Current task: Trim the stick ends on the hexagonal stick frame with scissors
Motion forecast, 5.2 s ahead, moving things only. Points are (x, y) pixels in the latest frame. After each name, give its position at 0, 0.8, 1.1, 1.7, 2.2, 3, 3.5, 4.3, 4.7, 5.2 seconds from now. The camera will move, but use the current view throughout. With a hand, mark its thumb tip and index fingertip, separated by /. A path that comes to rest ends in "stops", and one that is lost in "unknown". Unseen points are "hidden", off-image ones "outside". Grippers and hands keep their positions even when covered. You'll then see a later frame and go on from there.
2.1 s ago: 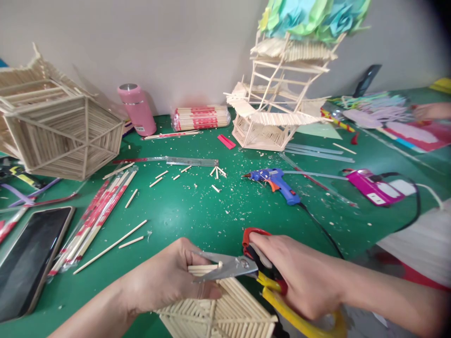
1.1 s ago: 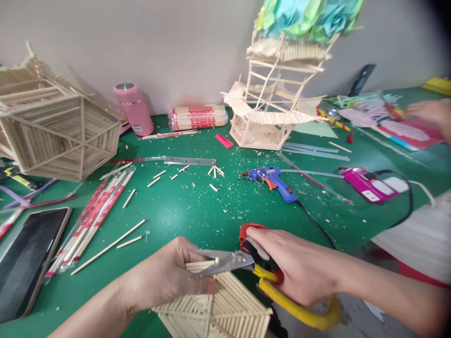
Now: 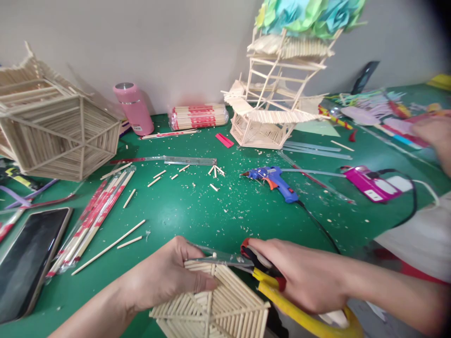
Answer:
red and yellow scissors: (255, 269) (257, 274) (255, 270) (253, 268) (251, 265) (253, 263) (257, 267) (264, 248) (261, 244) (257, 235)
flat hexagonal stick frame: (209, 316) (212, 323) (208, 319) (209, 319) (207, 314) (207, 314) (208, 312) hidden hidden (198, 243)
left hand: (222, 287)/(215, 298) (228, 305)/(202, 315) (222, 298)/(193, 300) (223, 291)/(221, 305) (219, 285)/(192, 296) (223, 286)/(225, 306) (206, 306)/(210, 293) unknown
right hand: (273, 292)/(259, 274) (274, 286)/(263, 264) (273, 286)/(263, 263) (274, 287)/(261, 267) (271, 279)/(261, 257) (270, 279)/(262, 260) (281, 283)/(257, 260) (274, 265)/(271, 247) (280, 263)/(268, 242) (261, 244)/(269, 234)

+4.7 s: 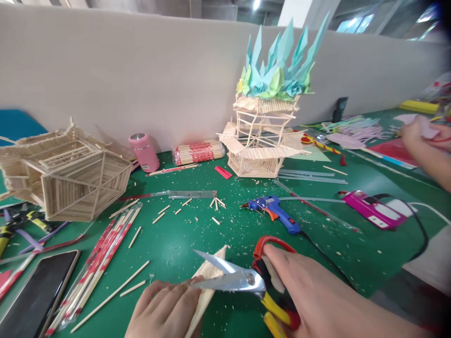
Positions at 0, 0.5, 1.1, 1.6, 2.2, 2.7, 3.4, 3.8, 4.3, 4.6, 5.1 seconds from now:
red and yellow scissors: (264, 287) (260, 277) (251, 276) (249, 273) (270, 307) (273, 305) (281, 336) (275, 328) (274, 336) (270, 332) (266, 325)
flat hexagonal stick frame: hidden (202, 288) (192, 273) (195, 272) outside outside outside outside outside outside outside
right hand: (286, 310)/(271, 285) (266, 287)/(270, 275) (252, 296)/(256, 276) (252, 287)/(257, 274) (276, 308)/(267, 293) (284, 323)/(272, 299) outside/(285, 328) outside/(269, 314) outside/(273, 318) outside/(276, 321) (277, 333)/(270, 311)

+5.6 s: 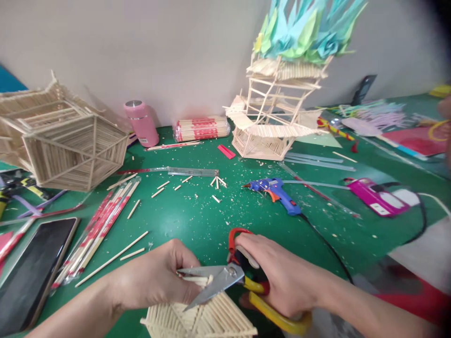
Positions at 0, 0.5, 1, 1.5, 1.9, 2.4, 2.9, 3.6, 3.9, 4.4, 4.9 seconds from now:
red and yellow scissors: (246, 278) (247, 279) (254, 297) (255, 301) (254, 295) (250, 292) (250, 287) (251, 235) (237, 250) (259, 223) (262, 227)
flat hexagonal stick frame: (195, 317) (196, 314) (198, 331) (199, 333) (199, 335) (197, 337) (197, 331) (199, 317) (205, 307) (204, 263) (204, 267)
left hand: (203, 303)/(188, 309) (207, 301)/(184, 303) (210, 316)/(195, 328) (215, 318)/(196, 329) (206, 319)/(180, 319) (212, 311)/(185, 318) (212, 311)/(184, 312) (213, 271)/(213, 282) (216, 257)/(220, 255) (145, 223)/(166, 217) (179, 237)/(186, 235)
right hand: (249, 294)/(245, 269) (253, 309)/(243, 271) (269, 316)/(259, 292) (268, 325)/(258, 294) (267, 310)/(258, 285) (258, 297)/(262, 281) (260, 287)/(258, 272) (241, 260)/(246, 246) (233, 277)/(235, 258) (240, 240)/(241, 234) (244, 241)/(235, 233)

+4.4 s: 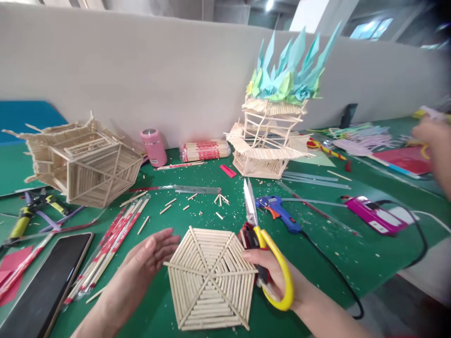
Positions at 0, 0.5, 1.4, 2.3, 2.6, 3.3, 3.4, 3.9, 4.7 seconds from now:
red and yellow scissors: (259, 237) (262, 241) (259, 269) (252, 273) (252, 271) (262, 288) (263, 290) (264, 290) (261, 288)
flat hexagonal stick frame: (210, 276) (210, 279) (201, 297) (202, 296) (206, 296) (210, 308) (210, 311) (215, 317) (215, 322)
left hand: (159, 235)/(175, 231) (188, 248)/(194, 247) (196, 271)/(203, 283) (195, 273)/(200, 282) (197, 272)/(203, 267) (203, 299)/(212, 290) (209, 305)/(215, 297) (221, 297)/(221, 311) (223, 292)/(218, 314)
right hand: (242, 253)/(243, 248) (246, 254)/(238, 248) (255, 285)/(257, 263) (268, 291)/(255, 266) (269, 293)/(254, 265) (284, 302)/(265, 280) (286, 306)/(268, 285) (280, 306)/(265, 280) (281, 306)/(262, 281)

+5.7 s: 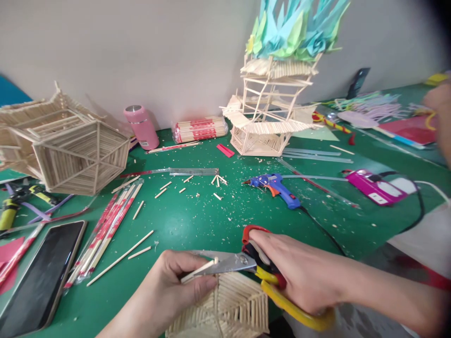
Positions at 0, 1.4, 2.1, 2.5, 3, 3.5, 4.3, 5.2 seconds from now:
red and yellow scissors: (257, 267) (250, 264) (250, 267) (249, 259) (245, 235) (262, 240) (286, 250) (283, 288)
flat hexagonal stick frame: (216, 310) (206, 312) (206, 316) (205, 300) (180, 248) (197, 256) (222, 263) (216, 320)
left hand: (223, 279)/(226, 297) (215, 273)/(211, 287) (216, 275)/(219, 290) (211, 267)/(216, 279) (190, 238)/(199, 242) (177, 242)/(186, 225) (221, 237)/(224, 230) (226, 299)/(215, 288)
right hand: (277, 283)/(257, 261) (267, 278)/(256, 263) (270, 284)/(251, 265) (271, 274)/(260, 261) (256, 250)/(256, 236) (269, 251)/(268, 238) (296, 259)/(284, 242) (291, 302)/(271, 279)

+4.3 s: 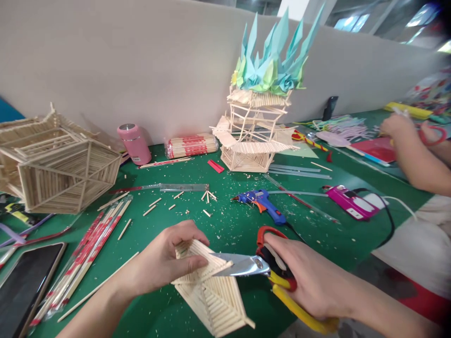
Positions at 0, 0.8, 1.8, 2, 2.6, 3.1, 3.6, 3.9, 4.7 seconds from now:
red and yellow scissors: (271, 270) (268, 312) (266, 306) (263, 305) (257, 304) (257, 309) stops
flat hexagonal stick frame: (206, 287) outside outside outside outside outside outside outside outside
left hand: (206, 259)/(209, 251) (207, 329)/(198, 317) (202, 324)/(188, 324) (203, 336)/(193, 327) outside outside outside outside outside
right hand: (279, 280)/(268, 262) (276, 328)/(256, 302) (277, 323)/(263, 305) unknown

